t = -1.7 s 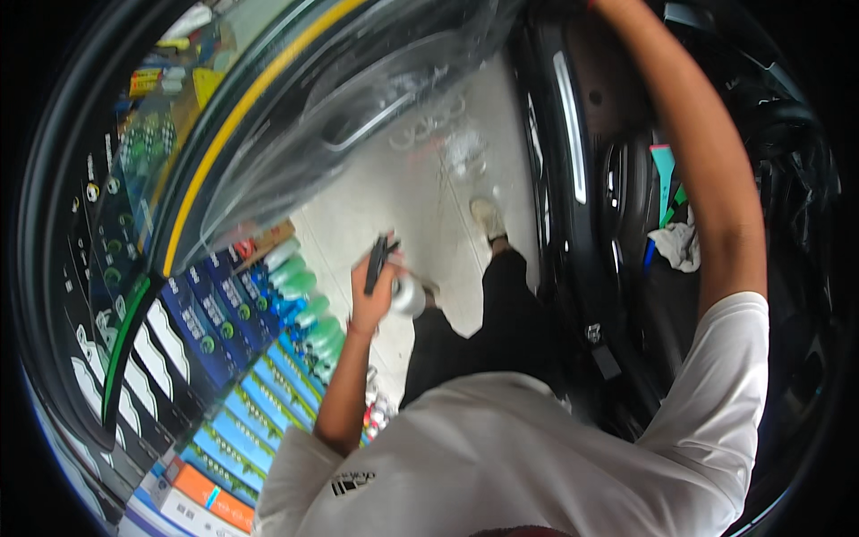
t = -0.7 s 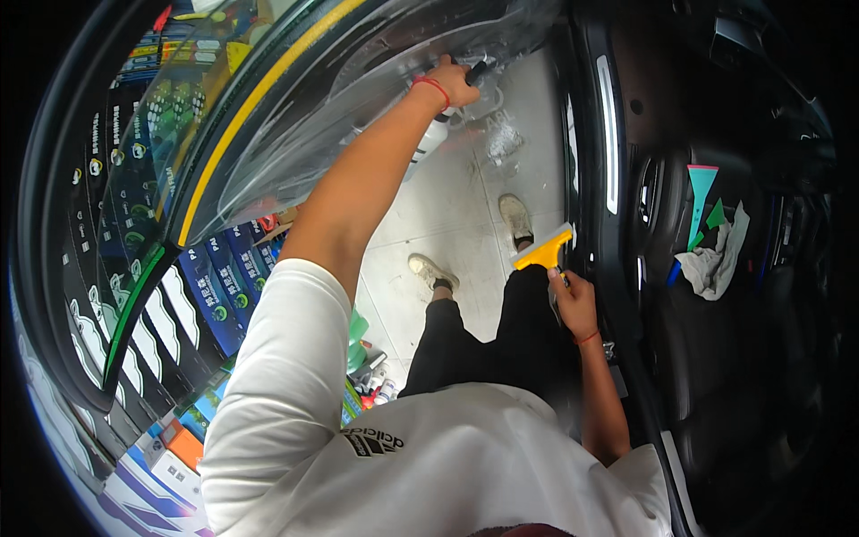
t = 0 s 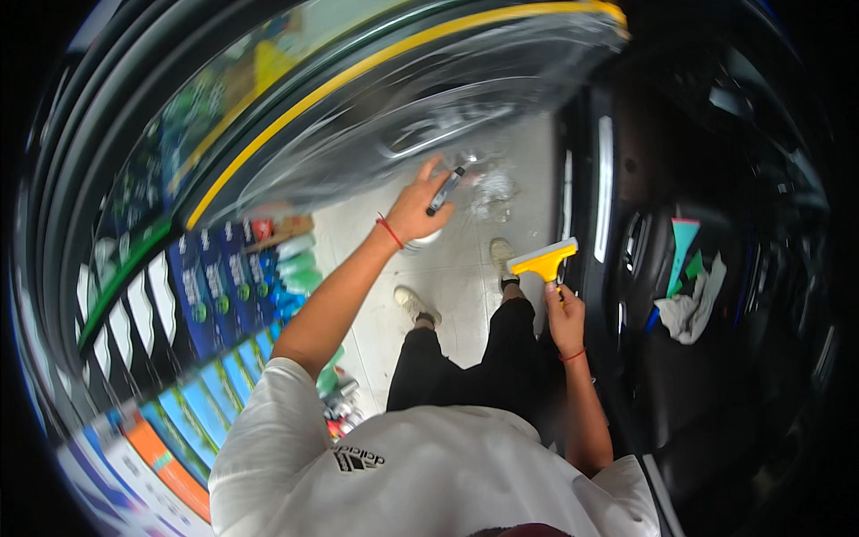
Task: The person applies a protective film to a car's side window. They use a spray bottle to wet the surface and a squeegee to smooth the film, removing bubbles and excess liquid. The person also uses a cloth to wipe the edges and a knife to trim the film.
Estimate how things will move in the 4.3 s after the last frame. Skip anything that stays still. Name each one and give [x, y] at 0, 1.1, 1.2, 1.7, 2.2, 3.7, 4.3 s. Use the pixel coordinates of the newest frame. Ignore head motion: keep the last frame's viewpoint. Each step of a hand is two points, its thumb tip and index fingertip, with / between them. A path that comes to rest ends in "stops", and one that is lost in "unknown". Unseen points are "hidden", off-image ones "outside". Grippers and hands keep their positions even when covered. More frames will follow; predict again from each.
white spray bottle with black trigger: [427, 226] [271, 423] [264, 423] [409, 298] [307, 376] [267, 407] [331, 387]
yellow squeegee: [546, 264] [409, 277] [429, 273] [523, 255] [479, 260] [110, 290] [281, 60]
left hand: [447, 203]/[453, 174] [255, 414]/[236, 395] [248, 412]/[235, 395] [432, 232]/[426, 200] [280, 347]/[275, 338] [256, 399]/[239, 373] [307, 377]/[301, 349]
right hand: [548, 288]/[549, 304] [425, 300]/[451, 297] [445, 296]/[469, 295] [529, 283]/[537, 290] [491, 280]/[508, 287] [131, 289]/[133, 275] [291, 89]/[339, 52]

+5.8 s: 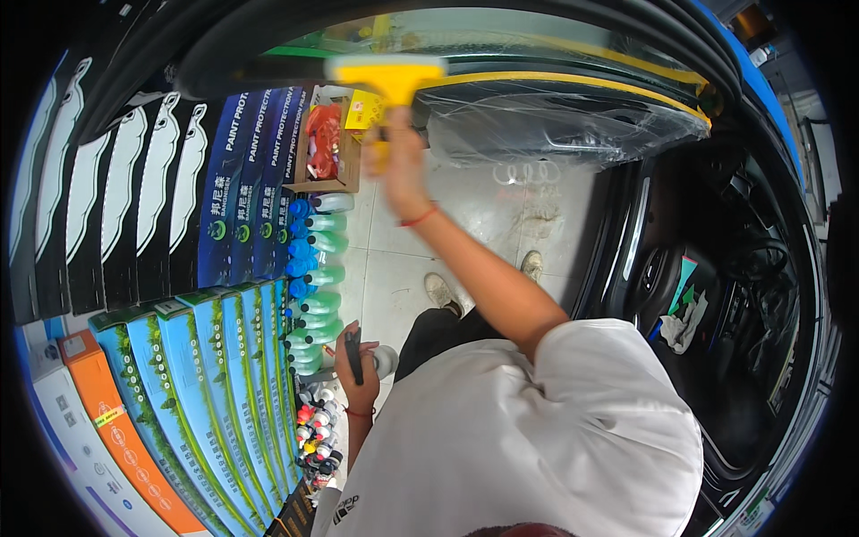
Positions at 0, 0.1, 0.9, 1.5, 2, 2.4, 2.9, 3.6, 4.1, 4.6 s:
white spray bottle with black trigger: [377, 360] [377, 358] [380, 354] [427, 325] [513, 307] [538, 283] [514, 252] [641, 244] [660, 271] [640, 261]
yellow squeegee: [392, 83] [441, 90] [487, 52] [467, 52] [602, 75] [665, 100] [681, 102] [669, 274] [677, 292] [677, 292]
green scraper with black grip: [687, 297] [687, 297] [687, 297] [687, 297] [687, 297] [687, 297] [687, 297] [687, 297] [675, 309] [694, 345]
left hand: [365, 355]/[355, 328] [368, 351]/[362, 324] [377, 342]/[376, 317] [430, 310]/[433, 284] [521, 299]/[531, 277] [547, 271]/[556, 250] [528, 237]/[537, 220] [652, 244]/[661, 236] [668, 277]/[676, 266] [640, 271]/[645, 247]
right hand: [398, 104]/[368, 139] [432, 113]/[409, 139] [494, 79]/[506, 83] [482, 81]/[491, 78] [705, 123]/[708, 126] [665, 117]/[657, 127] [683, 109]/[663, 123] [660, 288]/[664, 286] [666, 307]/[671, 311] [682, 350]/[681, 359]

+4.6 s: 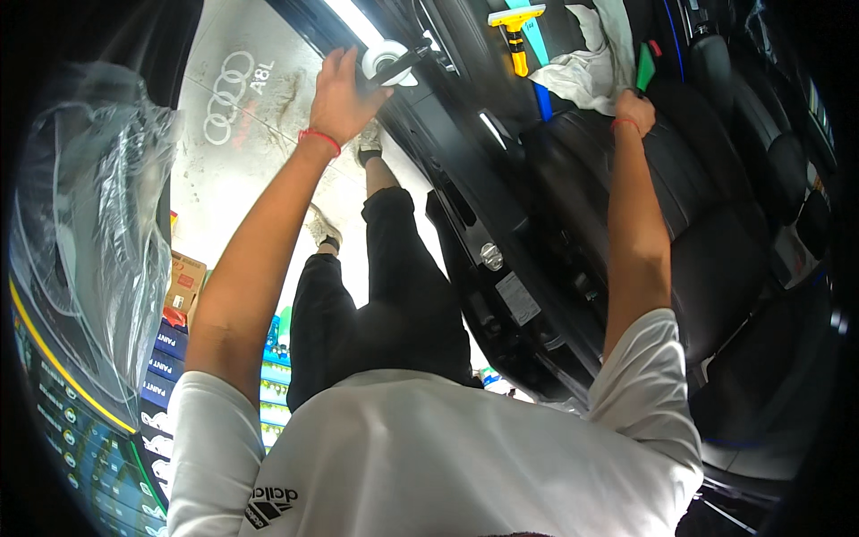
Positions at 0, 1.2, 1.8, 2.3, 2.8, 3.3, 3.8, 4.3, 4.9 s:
green scraper with black grip: [644, 70] [279, 444] [252, 498] hidden hidden hidden hidden hidden [112, 438]
white cloth: [591, 67] [247, 465] [256, 449] [248, 414] [196, 370] [112, 369] hidden [45, 354] [133, 413]
left hand: [387, 90]/[354, 48] [240, 426]/[234, 393] [223, 402]/[247, 388] [213, 364]/[242, 333] [155, 344]/[175, 309] [106, 301]/[128, 273] unknown
right hand: [626, 86]/[634, 97] [286, 426]/[300, 417] [280, 479]/[277, 463] unknown

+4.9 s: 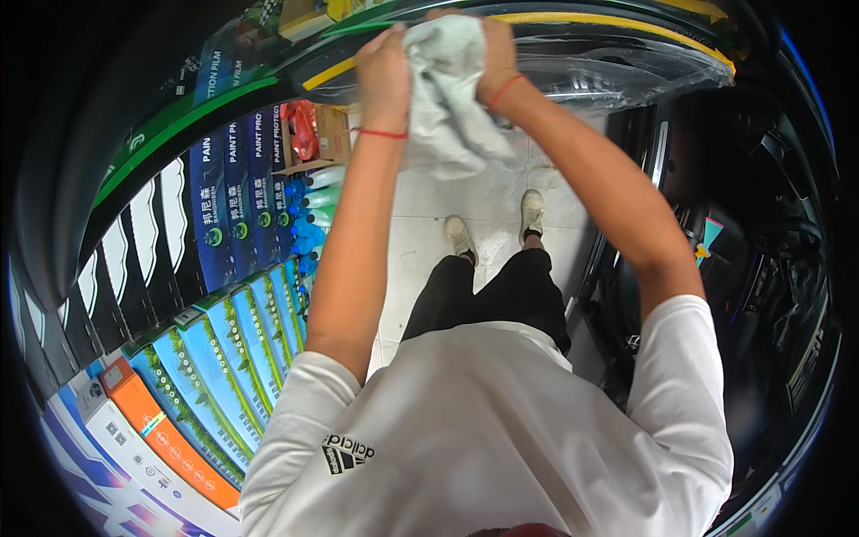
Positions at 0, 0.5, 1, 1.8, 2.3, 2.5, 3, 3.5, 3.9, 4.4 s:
green scraper with black grip: [383, 27] [328, 184] [278, 175] [148, 152] [247, 82] [286, 67] [389, 43] [495, 214] [612, 269] [579, 281]
white cloth: [451, 94] [303, 231] [360, 270] [252, 233] [330, 160] [361, 141] [406, 141] [511, 186] [557, 155] [547, 118]
left hand: [403, 25]/[422, 33] [235, 228]/[265, 189] [343, 209]/[356, 190] [149, 140]/[200, 150] [250, 72]/[288, 91] [287, 61]/[318, 70] [326, 90]/[368, 86] [465, 137]/[521, 146] [593, 144]/[584, 117] [581, 116]/[567, 93]
right hand: [419, 51]/[430, 33] [362, 194]/[388, 192] [322, 210]/[344, 220] [167, 143]/[186, 165] [268, 76]/[284, 85] [296, 68]/[305, 78] [383, 62]/[386, 74] [512, 244]/[510, 271] [614, 293]/[600, 309] [571, 301]/[567, 309]

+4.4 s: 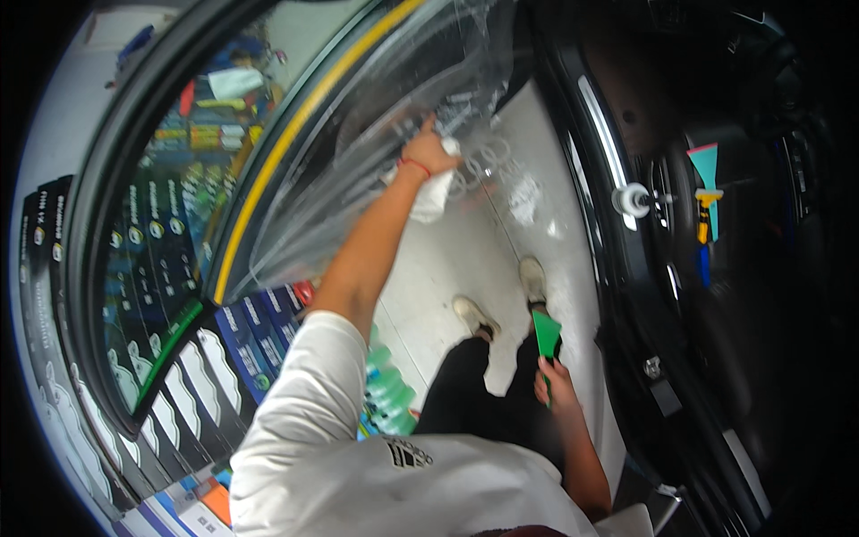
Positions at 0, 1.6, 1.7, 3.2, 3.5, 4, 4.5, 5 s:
right hand: [542, 360]/[542, 369] [527, 368]/[534, 369] stops

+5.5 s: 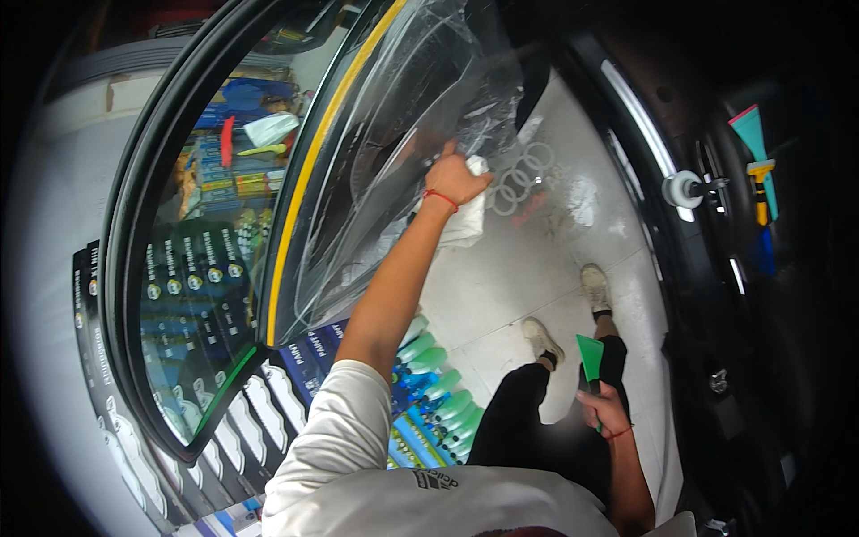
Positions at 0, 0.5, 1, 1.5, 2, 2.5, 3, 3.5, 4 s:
green scraper with black grip: [591, 358] [566, 378] [567, 379] [569, 376] [557, 176] [342, 39] [337, 8] [480, 229] [331, 55]
white cloth: [464, 211] [463, 207] [463, 206] [465, 209] [492, 226] [506, 380] [501, 352] [503, 298] [475, 396]
left hand: [487, 176]/[462, 164] [488, 171]/[463, 157] [487, 171]/[461, 157] [489, 172]/[462, 157] [502, 253]/[485, 227] [455, 340]/[486, 341] [458, 350]/[474, 332] [479, 300]/[497, 304] [440, 374]/[461, 370]
right hand: [578, 397]/[584, 394] [554, 418]/[561, 414] [555, 420]/[559, 414] [558, 415]/[562, 413] [568, 220]/[566, 198] [361, 45]/[347, 94] [356, 6]/[363, 56] [502, 247]/[523, 263] [357, 42]/[378, 60]

